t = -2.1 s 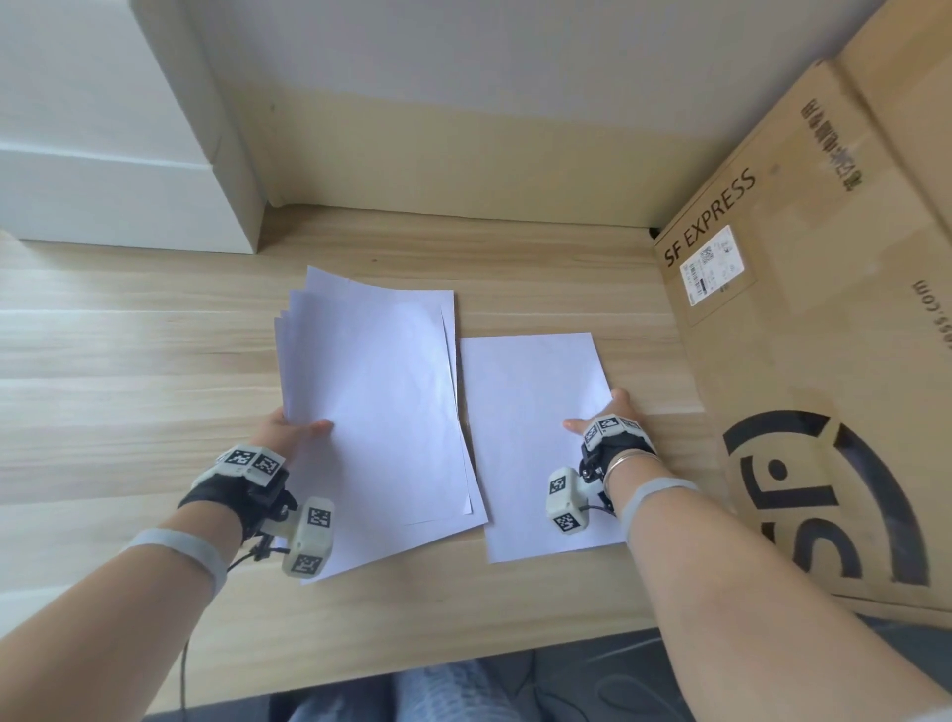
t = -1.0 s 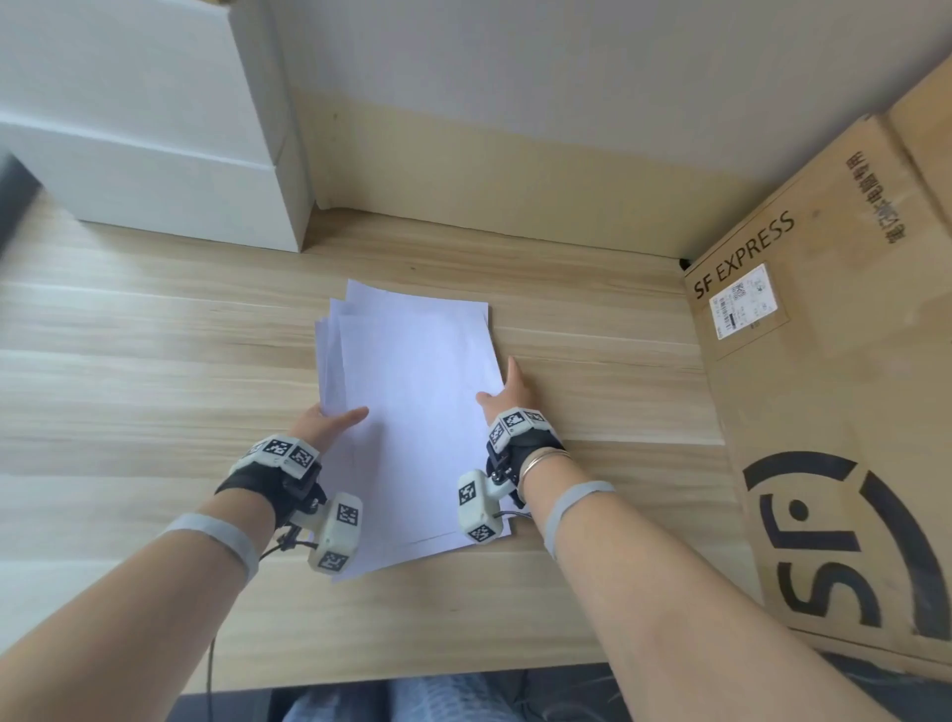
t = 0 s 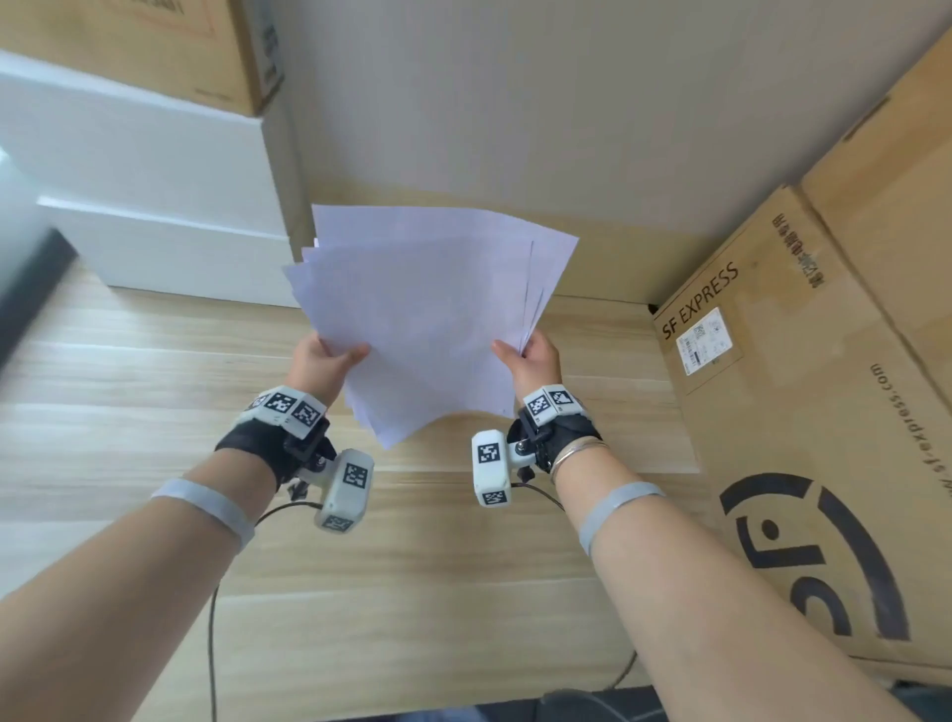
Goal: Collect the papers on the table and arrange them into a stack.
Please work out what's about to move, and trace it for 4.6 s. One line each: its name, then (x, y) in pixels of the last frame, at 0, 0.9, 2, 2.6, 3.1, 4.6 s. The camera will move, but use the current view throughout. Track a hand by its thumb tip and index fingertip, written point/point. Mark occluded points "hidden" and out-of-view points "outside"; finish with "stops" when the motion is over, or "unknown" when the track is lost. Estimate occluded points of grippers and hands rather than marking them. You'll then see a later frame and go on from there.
stack of white papers: (427, 316) (415, 322) (413, 311) (424, 334) (426, 338) (423, 353)
left hand: (367, 350)/(367, 331) (316, 195)/(312, 230) (339, 335)/(338, 315) (382, 335)/(343, 297) (381, 327)/(362, 294) (375, 386)/(372, 371)
right hand: (499, 349)/(503, 335) (466, 328)/(477, 314) (478, 309)/(488, 300) (475, 352)/(488, 336) (474, 334)/(488, 318) (467, 376)/(476, 369)

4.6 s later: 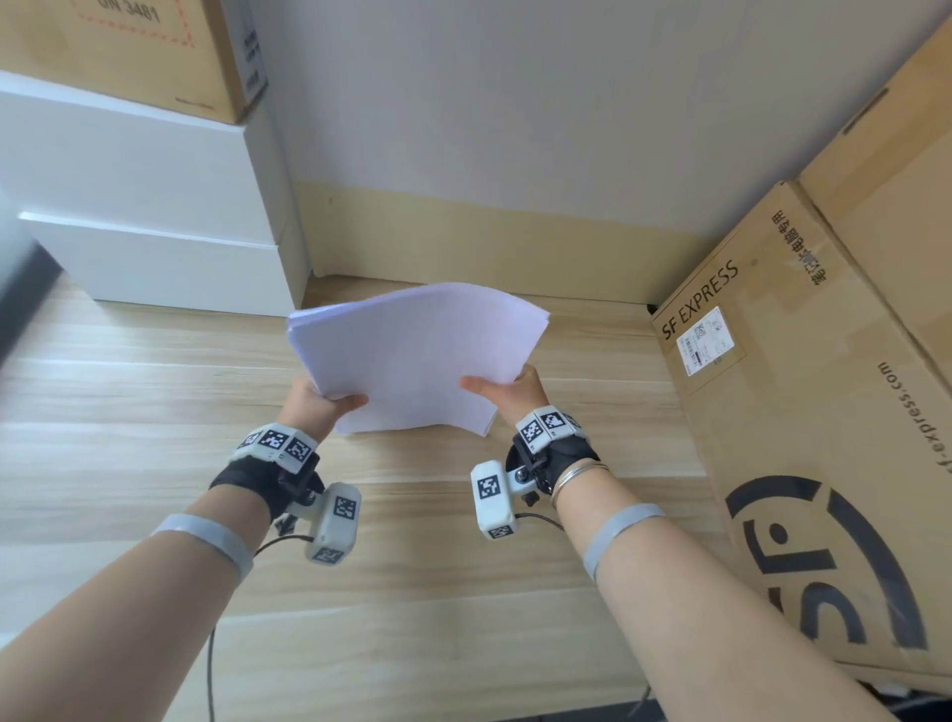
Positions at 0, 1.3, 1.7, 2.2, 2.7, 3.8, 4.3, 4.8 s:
stack of white papers: (416, 362) (411, 367) (407, 367) (401, 366) (403, 366) (399, 364) (392, 384) (357, 455)
left hand: (367, 397)/(365, 382) (370, 407)/(362, 390) (360, 407)/(355, 392) (365, 402)/(357, 380) (366, 389)/(355, 354) (347, 392)/(346, 377) (350, 431)/(344, 425) (306, 500)/(309, 480)
right hand: (462, 385)/(471, 378) (452, 401)/(461, 389) (465, 337)/(477, 341) (504, 281)/(495, 279) (458, 358)/(471, 331) (433, 397)/(447, 386) (435, 413)/(448, 412) (403, 457)/(454, 443)

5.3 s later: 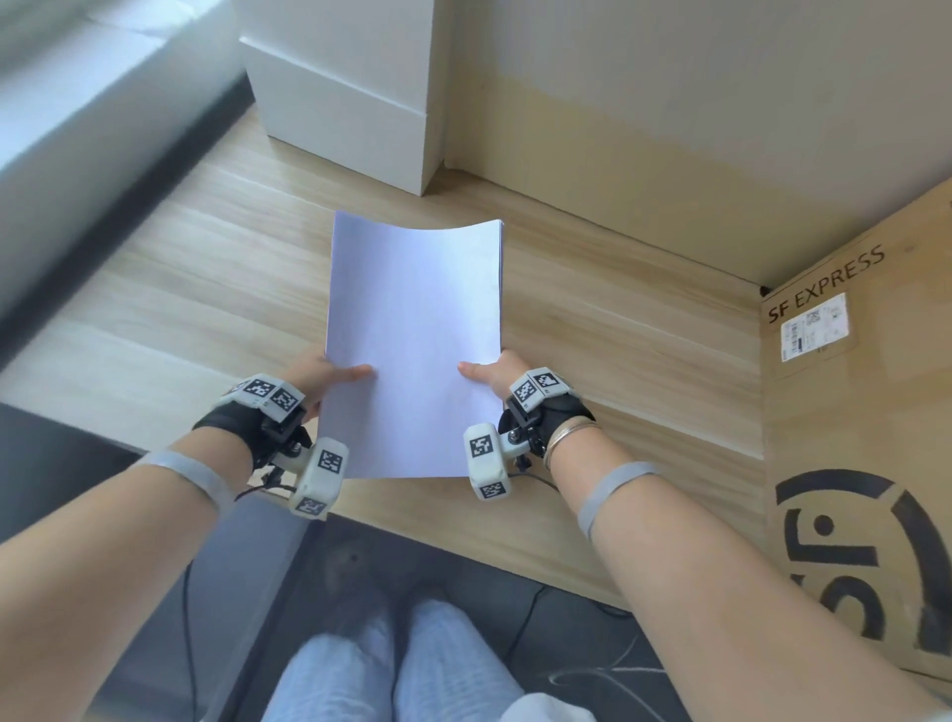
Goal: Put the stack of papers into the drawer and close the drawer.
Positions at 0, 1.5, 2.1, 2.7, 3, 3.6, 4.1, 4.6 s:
stack of white papers: (415, 354) (65, 688) (144, 599) (185, 556) (211, 550) (210, 548) (192, 565) (192, 565)
gray drawer with wooden front: hidden (201, 603) (201, 603) (201, 603) (201, 603) (201, 603) (198, 584) (190, 580)
left hand: (371, 374)/(365, 371) (30, 694)/(50, 658) (110, 609)/(124, 585) (165, 559)/(170, 545) (190, 546)/(186, 535) (170, 536)/(178, 516) (58, 661)/(72, 639) (73, 668)/(71, 659)
right hand: (452, 364)/(483, 368) (204, 620)/(205, 621) (237, 582)/(260, 553) (260, 546)/(257, 537) (278, 541)/(269, 539) (276, 546)/(261, 543) (251, 562)/(233, 561) (252, 580)/(236, 576)

